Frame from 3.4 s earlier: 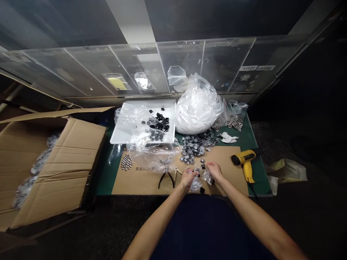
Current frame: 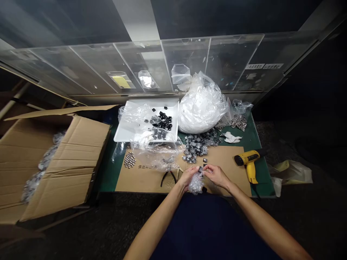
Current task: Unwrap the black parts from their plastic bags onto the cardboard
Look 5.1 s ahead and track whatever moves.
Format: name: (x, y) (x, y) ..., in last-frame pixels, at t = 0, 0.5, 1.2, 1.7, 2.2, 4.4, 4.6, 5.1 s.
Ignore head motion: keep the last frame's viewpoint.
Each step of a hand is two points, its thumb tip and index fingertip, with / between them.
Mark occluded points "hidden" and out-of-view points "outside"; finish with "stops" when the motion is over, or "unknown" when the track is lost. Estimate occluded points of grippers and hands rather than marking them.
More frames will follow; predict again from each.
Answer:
bunch of empty small plastic bags: (196, 184) (197, 186) (196, 180) (198, 177) (198, 180) (195, 182) (191, 187) (199, 183)
handful of small clear wrappers: (214, 183) (212, 187) (208, 164) (210, 167) (219, 177) hidden hidden (214, 179)
small black square part: hidden hidden (205, 152) (207, 153) (207, 164) hidden hidden hidden
small black square part: hidden hidden hidden hidden hidden hidden (205, 153) (205, 163)
left hand: (199, 168)/(200, 170) (201, 173)/(199, 172) (197, 168)/(197, 169) (194, 165)/(195, 165) (202, 166)/(200, 164) (197, 167)/(196, 171) (192, 171)/(190, 177) (202, 165)/(203, 162)
right hand: (204, 172)/(205, 172) (205, 172)/(205, 173) (206, 152)/(207, 149) (209, 154)/(208, 155) (212, 162)/(213, 165) (210, 160)/(209, 157) (207, 154)/(206, 152) (208, 165)/(206, 166)

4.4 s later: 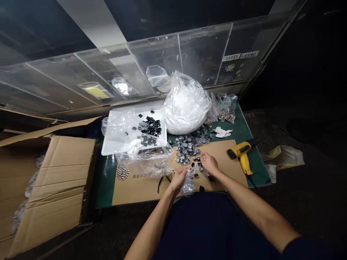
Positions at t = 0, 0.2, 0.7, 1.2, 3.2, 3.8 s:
handful of small clear wrappers: hidden hidden (206, 180) (204, 188) (196, 168) hidden
small black square part: hidden (197, 153) (195, 165) (192, 172) hidden hidden
small black square part: hidden hidden hidden hidden (191, 157) (190, 171)
left hand: (188, 170)/(189, 174) (184, 175)/(183, 181) (192, 168)/(194, 163) (191, 173)/(193, 170) (182, 170)/(184, 176) (189, 173)/(190, 170)
right hand: (202, 159)/(202, 156) (199, 154)/(198, 152) (199, 166)/(197, 167) (196, 170)/(196, 172) (190, 156)/(192, 158) (192, 175)/(195, 175)

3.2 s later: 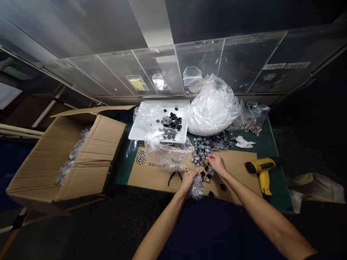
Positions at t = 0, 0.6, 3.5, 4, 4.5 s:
small black square part: (207, 158) (206, 171) hidden hidden hidden
small black square part: hidden hidden (210, 176) (206, 178) (211, 166)
left hand: (198, 169)/(198, 175) (205, 172)/(206, 170) (202, 177)/(202, 180) (204, 174)/(206, 177) (202, 176)/(201, 176)
right hand: (207, 157)/(208, 159) (209, 176)/(210, 176) (214, 174)/(212, 173) (212, 179)/(208, 178) (213, 167)/(213, 164)

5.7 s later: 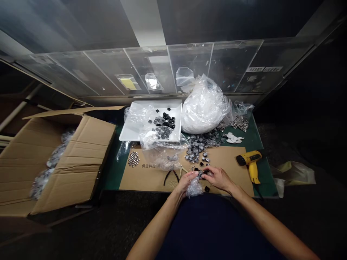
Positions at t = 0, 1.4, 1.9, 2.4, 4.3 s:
handful of small clear wrappers: hidden (214, 188) (214, 187) hidden (210, 175)
left hand: (198, 173)/(200, 174) (198, 173)/(196, 173) (197, 172)/(197, 170) (192, 169)/(192, 169) (198, 170)/(197, 170)
right hand: (204, 175)/(203, 174) (210, 172)/(209, 174) (211, 171)/(209, 172) (207, 157)/(206, 154) (206, 160)/(206, 162)

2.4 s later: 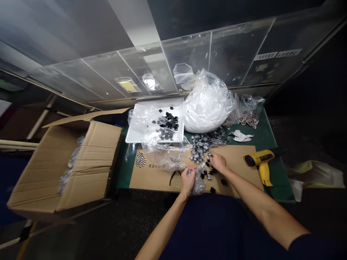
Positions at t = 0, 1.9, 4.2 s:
bunch of empty small plastic bags: (198, 185) (202, 185) (206, 189)
handful of small clear wrappers: hidden (214, 177) (221, 188)
left hand: (195, 172)/(195, 172) (201, 171)/(200, 172) (208, 182)/(208, 185)
right hand: (211, 158)/(210, 154) (210, 162)/(210, 164) (221, 173)/(220, 176)

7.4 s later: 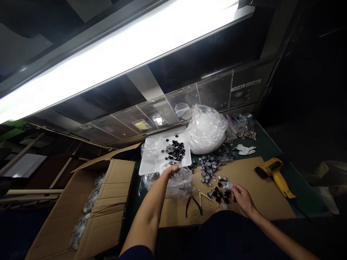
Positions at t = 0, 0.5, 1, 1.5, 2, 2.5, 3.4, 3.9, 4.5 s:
small black square part: (228, 186) (229, 186) (223, 189) (223, 194) (237, 187) (236, 184) hidden hidden hidden
right hand: (231, 187)/(233, 193) (232, 186)/(235, 193) (226, 186)/(228, 194) (225, 194)/(225, 192) (233, 190)/(234, 193) (234, 192)/(235, 196) (227, 190)/(227, 189) (227, 185)/(227, 185) (230, 184)/(232, 189)

